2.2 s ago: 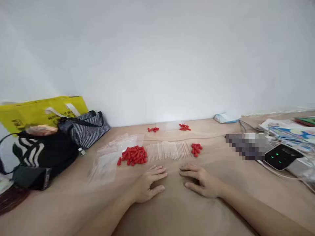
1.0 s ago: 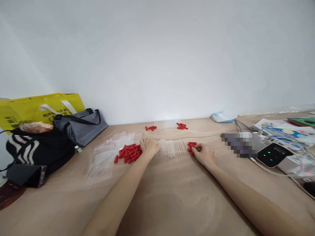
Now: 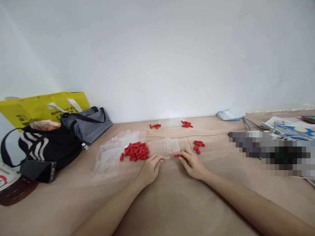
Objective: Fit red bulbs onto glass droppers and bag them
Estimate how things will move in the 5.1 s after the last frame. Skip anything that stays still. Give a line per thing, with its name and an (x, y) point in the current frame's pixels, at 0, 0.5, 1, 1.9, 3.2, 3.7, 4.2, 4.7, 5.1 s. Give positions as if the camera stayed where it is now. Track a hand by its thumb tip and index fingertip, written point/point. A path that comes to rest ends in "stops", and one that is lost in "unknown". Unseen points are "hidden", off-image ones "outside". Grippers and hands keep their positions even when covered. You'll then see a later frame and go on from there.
red rubber bulb: (178, 156) (178, 160) (178, 162) (178, 162) (179, 160) (180, 162) stops
left hand: (162, 160)/(166, 161) (164, 163)/(167, 164) (164, 163)/(168, 164) (164, 165)/(169, 163) (165, 163)/(169, 162) (166, 164)/(170, 163) (166, 163)/(169, 163) (167, 165)/(170, 165) (167, 166)/(170, 167)
right hand: (181, 159)/(174, 157) (177, 163)/(175, 163) (175, 165)/(171, 165) (175, 165)/(172, 166) (175, 163)/(172, 162) (174, 164)/(172, 164) (174, 165)/(171, 164) (175, 163)/(171, 164) (175, 166)/(171, 166)

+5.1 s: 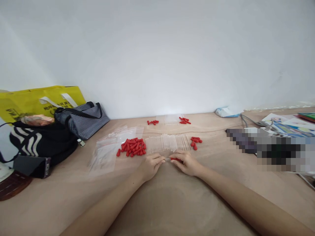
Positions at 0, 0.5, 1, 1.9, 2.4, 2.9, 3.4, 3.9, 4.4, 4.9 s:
red rubber bulb: (176, 159) (176, 159) (176, 157) (177, 153) (181, 140) (189, 134) stops
clear glass dropper tube: (166, 159) (167, 159) (167, 158) (167, 156) (170, 150) (192, 140) stops
red rubber bulb: hidden hidden hidden hidden hidden hidden hidden (196, 138) (168, 150) (161, 153)
left hand: (164, 162)/(167, 162) (165, 162)/(168, 163) (165, 161)/(168, 159) (164, 160)/(167, 159) (166, 159)/(168, 157) (167, 162)/(169, 163) (167, 162)/(170, 163) (167, 163)/(170, 164) (168, 153)/(171, 155) (162, 155)/(162, 155)
right hand: (172, 162)/(168, 161) (171, 162)/(168, 162) (172, 160)/(167, 159) (173, 158)/(173, 155) (174, 144)/(174, 147) (191, 139)/(193, 135) (197, 138)/(197, 137) (199, 142)/(198, 142) (171, 152)/(172, 154) (190, 139)/(190, 139)

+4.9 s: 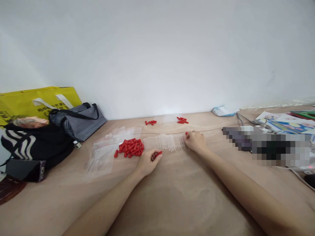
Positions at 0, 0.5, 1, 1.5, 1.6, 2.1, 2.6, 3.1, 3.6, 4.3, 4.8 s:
red rubber bulb: (159, 153) (159, 156) (158, 154) (159, 155) (159, 156) (160, 160) (161, 160) (188, 130) (189, 134) stops
clear glass dropper tube: hidden (184, 142) (168, 153) (167, 155) (167, 156) (168, 160) (168, 160) (192, 136) (192, 141) stops
red rubber bulb: (199, 140) (199, 140) (199, 140) (199, 140) (199, 140) (199, 140) (199, 140) hidden hidden (200, 138) (163, 151)
left hand: (160, 156)/(160, 155) (161, 157)/(162, 156) (161, 156)/(163, 154) (161, 155)/(163, 156) (161, 156)/(163, 157) (163, 161)/(165, 164) (165, 161)/(165, 165) (159, 155)/(158, 148) (161, 159)/(163, 157) (161, 160)/(163, 158) (164, 155)/(167, 156)
right hand: (187, 138)/(188, 139) (186, 137)/(188, 139) (173, 155)/(170, 155) (171, 158)/(168, 160) (170, 158)/(169, 161) (171, 160)/(169, 163) (170, 161)/(170, 163) (193, 136)/(191, 135) (193, 138)/(192, 140) (202, 139)/(201, 140) (163, 157)/(167, 156)

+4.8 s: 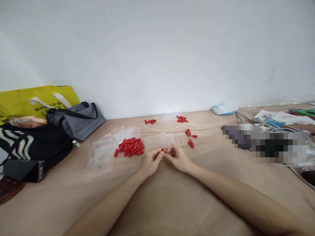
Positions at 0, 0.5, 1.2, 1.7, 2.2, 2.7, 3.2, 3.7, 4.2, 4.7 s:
red rubber bulb: (163, 150) (162, 151) (157, 152) (159, 152) (161, 157) (161, 159) (161, 160) (160, 160) (164, 162) (161, 157)
clear glass dropper tube: hidden (183, 141) (174, 142) (169, 152) (167, 156) (168, 158) (167, 159) (167, 159) (169, 162) (170, 157)
left hand: (164, 154)/(167, 155) (164, 155)/(164, 153) (159, 153)/(161, 151) (161, 154)/(163, 152) (163, 157)/(164, 156) (162, 160)/(164, 160) (162, 158)/(163, 162) (163, 161)/(164, 162) (165, 163)/(166, 163) (159, 159)/(164, 153)
right hand: (163, 155)/(167, 154) (183, 139)/(186, 139) (177, 143)/(178, 144) (174, 154)/(171, 154) (175, 158)/(170, 158) (174, 159)/(172, 161) (175, 159)/(169, 159) (175, 159)/(169, 160) (172, 162)/(168, 163) (175, 157)/(176, 158)

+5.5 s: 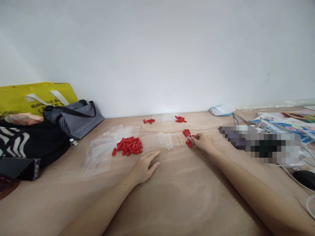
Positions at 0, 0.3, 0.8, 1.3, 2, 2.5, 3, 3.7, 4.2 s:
red rubber bulb: hidden hidden hidden (195, 132) (161, 158) (159, 155) (154, 156) (158, 155) (158, 154)
clear glass dropper tube: hidden hidden hidden hidden hidden (178, 142) (167, 155) stops
left hand: (158, 162)/(162, 153) (158, 163)/(162, 156) (158, 163)/(162, 159) (159, 163)/(163, 158) (161, 161)/(165, 156) (158, 158)/(162, 154) (157, 159)/(157, 154) (158, 156)/(160, 154) (158, 155)/(161, 153)
right hand: (192, 138)/(193, 142) (195, 136)/(196, 135) (195, 137)/(193, 135) (193, 135)/(193, 133) (179, 141)/(179, 140) (182, 138)/(182, 135) (174, 156)/(170, 155) (173, 155)/(170, 154) (171, 158)/(167, 157)

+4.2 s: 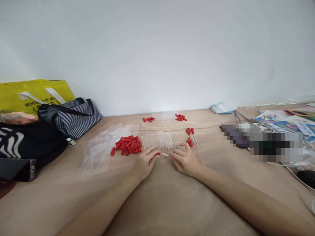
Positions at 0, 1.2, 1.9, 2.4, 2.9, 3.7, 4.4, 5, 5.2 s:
red rubber bulb: (158, 154) (158, 161) (160, 161) (162, 148) (190, 131) stops
clear glass dropper tube: (166, 155) (166, 160) (167, 161) (171, 150) (193, 138) (194, 139) (195, 140) hidden hidden
red rubber bulb: (188, 140) (188, 140) (188, 140) (188, 140) (188, 140) (189, 140) (166, 161) (164, 158) (163, 159)
left hand: (158, 155)/(161, 153) (161, 162)/(164, 163) (161, 162)/(164, 162) (160, 159)/(160, 147) unknown
right hand: (172, 158)/(167, 156) (172, 159)/(168, 161) (169, 160)/(167, 162) (176, 150)/(176, 152) (191, 134)/(193, 139) (186, 142)/(188, 140) (164, 162)/(166, 161) (177, 138)/(179, 139) (176, 137)/(179, 139)

